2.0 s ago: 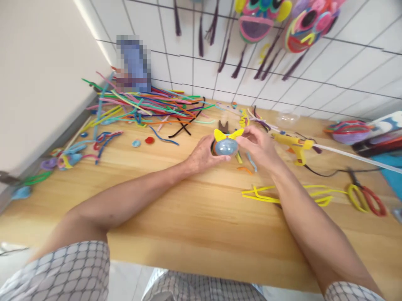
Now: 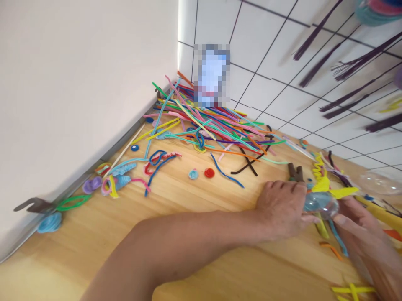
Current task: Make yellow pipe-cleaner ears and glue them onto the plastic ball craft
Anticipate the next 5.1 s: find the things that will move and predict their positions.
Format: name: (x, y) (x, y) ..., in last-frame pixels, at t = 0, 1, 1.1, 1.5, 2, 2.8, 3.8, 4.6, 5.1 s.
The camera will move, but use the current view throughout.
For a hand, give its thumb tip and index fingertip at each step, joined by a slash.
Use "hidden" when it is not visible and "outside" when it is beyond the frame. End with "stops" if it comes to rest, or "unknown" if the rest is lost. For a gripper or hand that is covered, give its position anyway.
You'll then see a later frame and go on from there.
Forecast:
blue plastic ball craft with yellow ears: (321, 202) (332, 207) (336, 211) (334, 208) (340, 214) (330, 208) (334, 212) stops
left hand: (325, 221)/(304, 190) (315, 213)/(299, 188) (322, 217)/(301, 187) (325, 218)/(296, 184) (327, 219)/(299, 187) (315, 215)/(301, 188) (321, 217)/(303, 191) (317, 215)/(300, 186) (315, 215)/(299, 187)
right hand: (323, 210)/(322, 192) (332, 214)/(315, 190) (332, 213)/(316, 190) (327, 207)/(312, 189) (348, 211)/(320, 189) (338, 190)/(323, 188) (345, 193)/(331, 195) (344, 206)/(323, 188) (348, 196)/(331, 196)

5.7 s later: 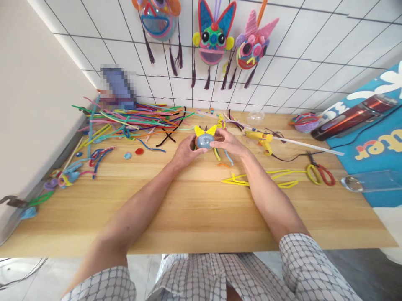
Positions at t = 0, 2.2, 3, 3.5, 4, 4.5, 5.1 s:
bunch of yellow pipe cleaners: (266, 178) (266, 178) (253, 179) (250, 167) (265, 168) stops
left hand: (208, 149)/(202, 137) (195, 145)/(190, 135) (191, 160)/(188, 153) (191, 159)/(187, 153) (194, 157)/(188, 150) (201, 150)/(198, 139) (202, 150)/(200, 141)
right hand: (209, 145)/(209, 136) (259, 193)/(258, 198) (252, 174)/(250, 162) (252, 166)/(252, 167) (214, 149)/(216, 141) (209, 148)/(210, 137) (208, 148)/(209, 137)

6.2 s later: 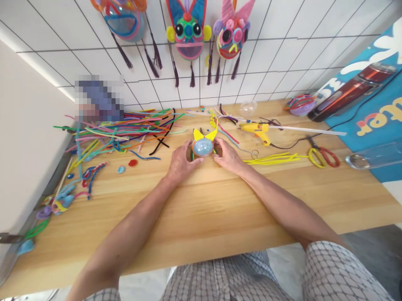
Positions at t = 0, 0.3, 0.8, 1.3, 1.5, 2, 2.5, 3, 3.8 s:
left hand: (201, 159)/(193, 140) (202, 155)/(196, 140) (202, 155)/(195, 143) (201, 156)/(195, 147) (200, 156)/(196, 148) (201, 157)/(196, 145) (199, 156)/(194, 144) (201, 154)/(195, 143) (201, 155)/(194, 140)
right hand: (214, 155)/(209, 139) (207, 155)/(208, 140) (207, 154)/(207, 139) (206, 155)/(208, 139) (205, 154)/(207, 139) (206, 154)/(208, 139) (206, 154)/(207, 140) (205, 153)/(205, 139) (211, 143)/(217, 122)

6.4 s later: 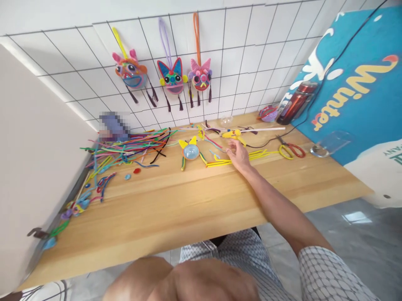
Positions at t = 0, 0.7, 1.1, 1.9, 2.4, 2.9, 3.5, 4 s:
right hand: (226, 149)/(229, 141) (226, 150)/(228, 141) (225, 151)/(226, 143) (221, 155)/(220, 149) (220, 156)/(219, 149) (220, 156)/(217, 149) (220, 156)/(218, 153) (218, 156)/(218, 154)

